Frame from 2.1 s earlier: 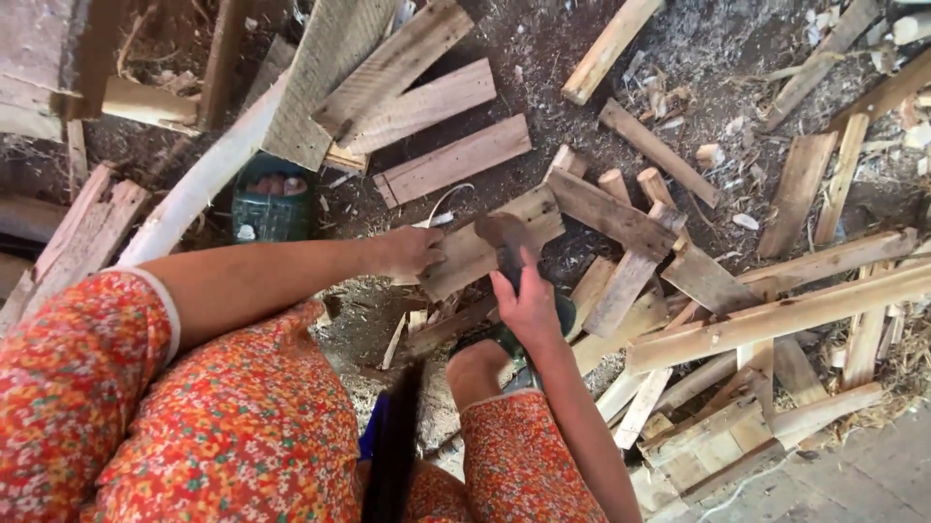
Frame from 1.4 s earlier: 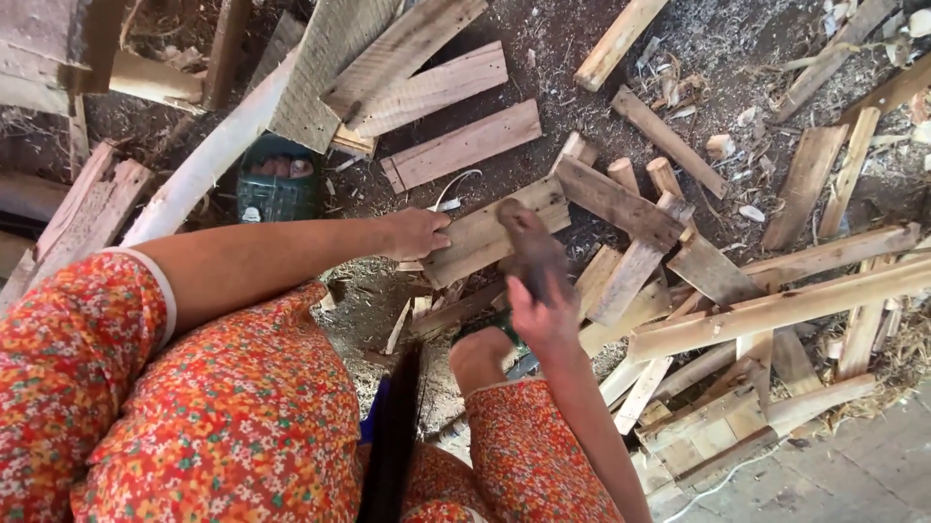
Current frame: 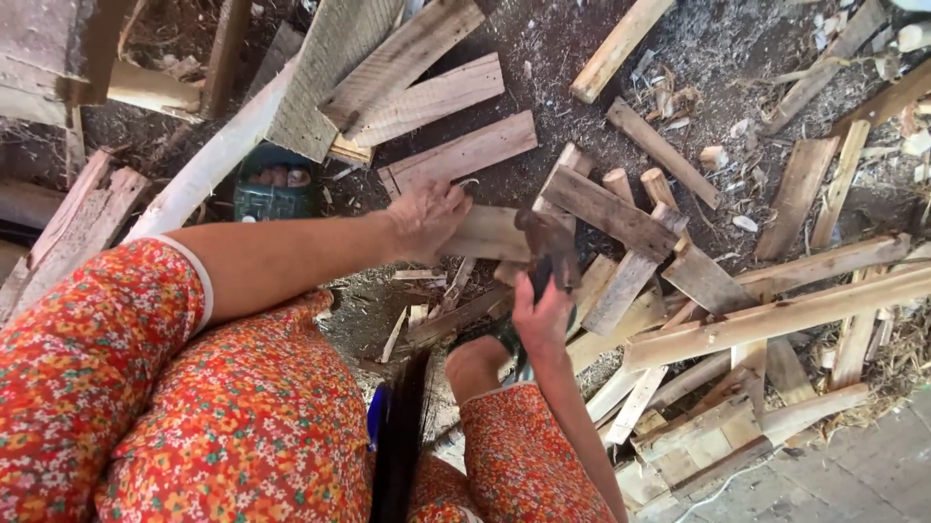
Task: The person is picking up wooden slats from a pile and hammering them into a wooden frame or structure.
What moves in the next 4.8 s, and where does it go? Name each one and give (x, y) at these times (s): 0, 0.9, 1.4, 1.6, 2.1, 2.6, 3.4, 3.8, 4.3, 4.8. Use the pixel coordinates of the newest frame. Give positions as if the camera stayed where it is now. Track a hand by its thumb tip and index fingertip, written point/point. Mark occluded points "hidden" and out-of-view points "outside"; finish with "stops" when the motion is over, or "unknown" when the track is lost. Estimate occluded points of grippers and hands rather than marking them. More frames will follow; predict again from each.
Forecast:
claw hammer with dark handle: (544, 273) (558, 276) (513, 271) (549, 279) (554, 282) (529, 240) (529, 240) (529, 240) (529, 240) (536, 264)
short grey-brown wooden slat with nails: (477, 232) (491, 240) (491, 240) (490, 241) (483, 220) (477, 211) (479, 208) (475, 206) (466, 204) (422, 203)
left hand: (433, 257)/(454, 208) (434, 273)/(462, 218) (434, 274)/(458, 219) (431, 275)/(466, 216) (403, 238)/(433, 227) (374, 239)/(429, 231) (438, 250)/(440, 258) (436, 251)/(437, 256) (431, 235)/(437, 230) (412, 210)/(411, 191)
right hand: (523, 265)/(550, 242) (524, 266)/(565, 252) (499, 268)/(531, 246) (513, 272)/(553, 257) (544, 277)/(574, 262) (484, 231)/(472, 257) (463, 253)/(472, 274) (461, 254)/(469, 252) (469, 251)/(468, 254) (522, 279)/(530, 272)

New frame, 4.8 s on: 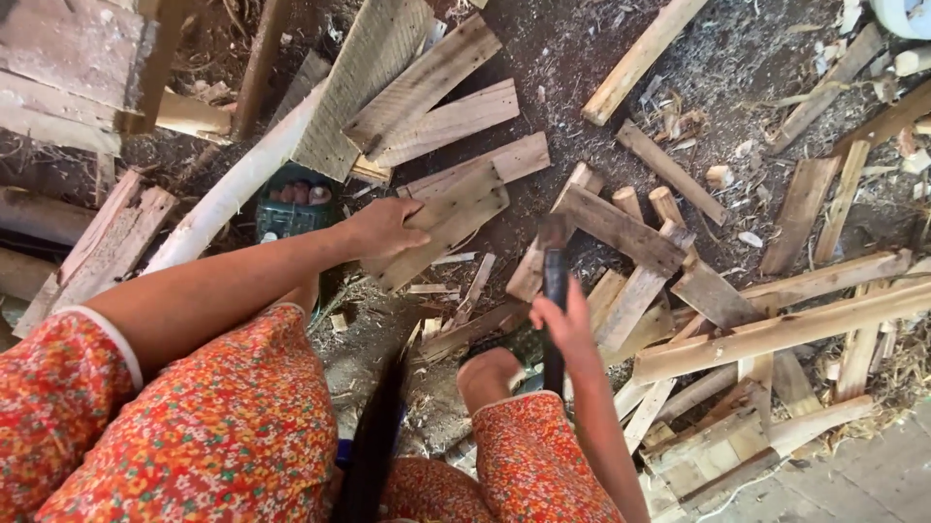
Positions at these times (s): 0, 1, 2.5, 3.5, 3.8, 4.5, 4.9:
claw hammer with dark handle: (554, 288) (510, 289) (510, 288) (541, 314) (519, 316) (602, 243) (611, 278)
short grey-brown wooden slat with nails: (439, 225) (462, 233) (479, 215) (477, 221) (475, 220) (480, 223) (468, 227)
left hand: (431, 232)/(428, 213) (436, 262)/(421, 255) (424, 225)/(405, 218) (450, 262)/(473, 222) (445, 262)/(468, 215) (456, 269)/(467, 235) (479, 257)/(468, 247)
right hand: (538, 300)/(545, 293) (506, 320)/(518, 265) (503, 321)/(508, 268) (543, 312)/(519, 284) (523, 394)/(516, 328) (585, 243)/(606, 252) (637, 280)/(654, 287)

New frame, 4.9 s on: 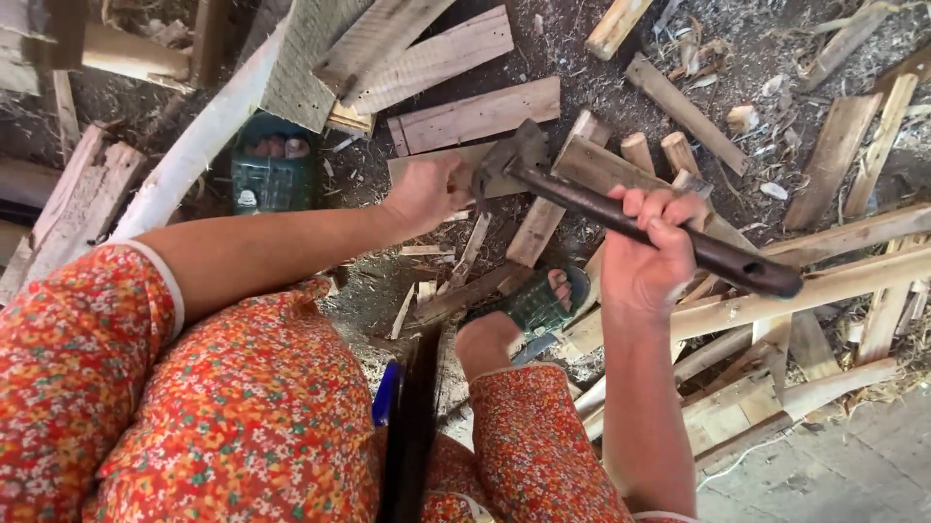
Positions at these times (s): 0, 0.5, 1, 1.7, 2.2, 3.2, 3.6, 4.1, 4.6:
claw hammer with dark handle: (618, 218) (553, 228) (533, 244) (588, 270) (580, 251) (551, 209) (555, 260) (537, 234) (543, 238)
short grey-brown wooden slat with nails: (465, 174) (476, 167) (476, 167) (459, 171) (429, 128) (421, 126) (424, 168) (422, 179) (422, 182)
left hand: (477, 206)/(466, 196) (420, 210)/(429, 212) outside (400, 201)/(437, 167) (369, 182)/(394, 122) (406, 139)/(441, 112) (411, 198)/(449, 142) (409, 209)/(453, 149) (407, 212)/(451, 154)
right hand: (649, 223)/(669, 231) (581, 238)/(601, 250) (539, 274)/(532, 250) (570, 277)/(600, 213) (560, 261)/(585, 204) (530, 219)/(541, 158) (540, 265)/(537, 214) (522, 240)/(518, 189) (541, 245)/(519, 236)

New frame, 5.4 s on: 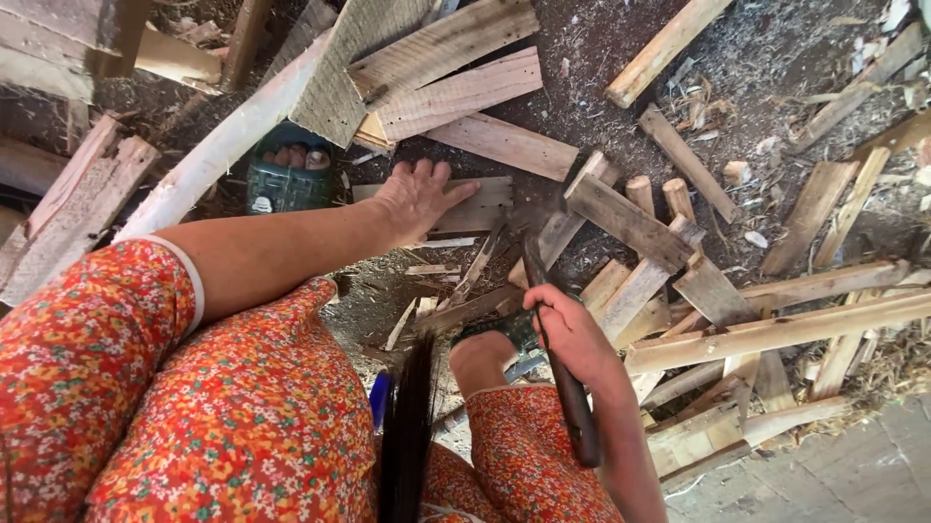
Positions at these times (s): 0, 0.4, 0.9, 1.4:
claw hammer with dark handle: (550, 320) (550, 281) (532, 268) (540, 260)
right hand: (545, 314)/(525, 309) (545, 287)/(529, 286) (538, 289)/(511, 277) (505, 276)/(516, 266)

